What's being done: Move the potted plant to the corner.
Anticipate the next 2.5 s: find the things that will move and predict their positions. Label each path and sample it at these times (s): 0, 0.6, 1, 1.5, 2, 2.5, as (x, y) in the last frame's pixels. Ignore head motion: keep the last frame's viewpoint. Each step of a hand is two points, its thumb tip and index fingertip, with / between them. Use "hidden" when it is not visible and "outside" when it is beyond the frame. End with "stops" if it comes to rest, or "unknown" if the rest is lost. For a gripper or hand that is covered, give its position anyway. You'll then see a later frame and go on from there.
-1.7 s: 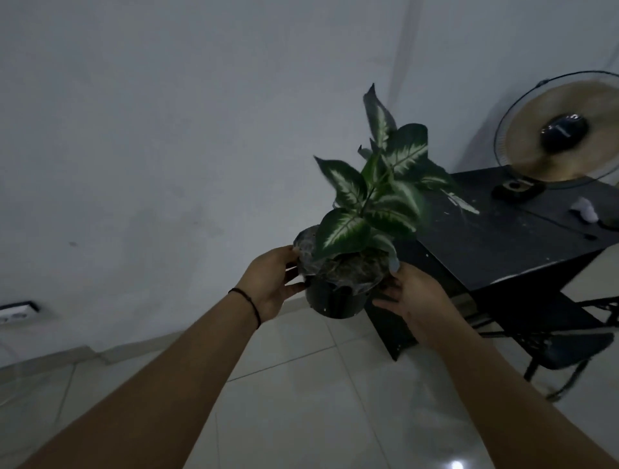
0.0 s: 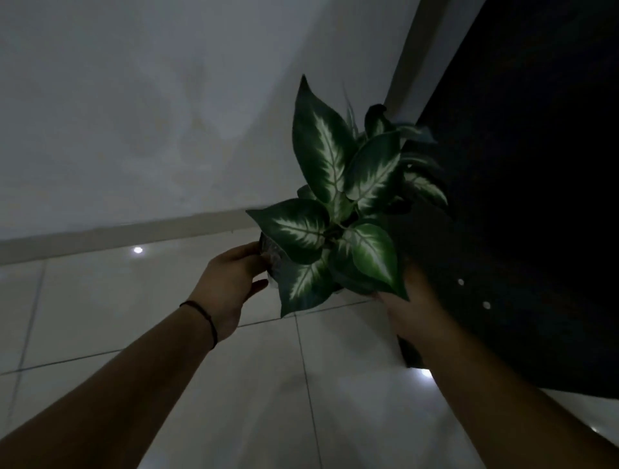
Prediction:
left hand: (270, 261)/(276, 249) (296, 249)/(303, 244) (291, 251)/(297, 250) (295, 256)/(302, 249) (281, 260)/(273, 246) (241, 335)/(234, 310)
right hand: (372, 269)/(366, 260) (348, 248)/(349, 249) (343, 253)/(346, 249) (344, 258)/(350, 250) (346, 260)/(352, 254) (361, 318)/(357, 316)

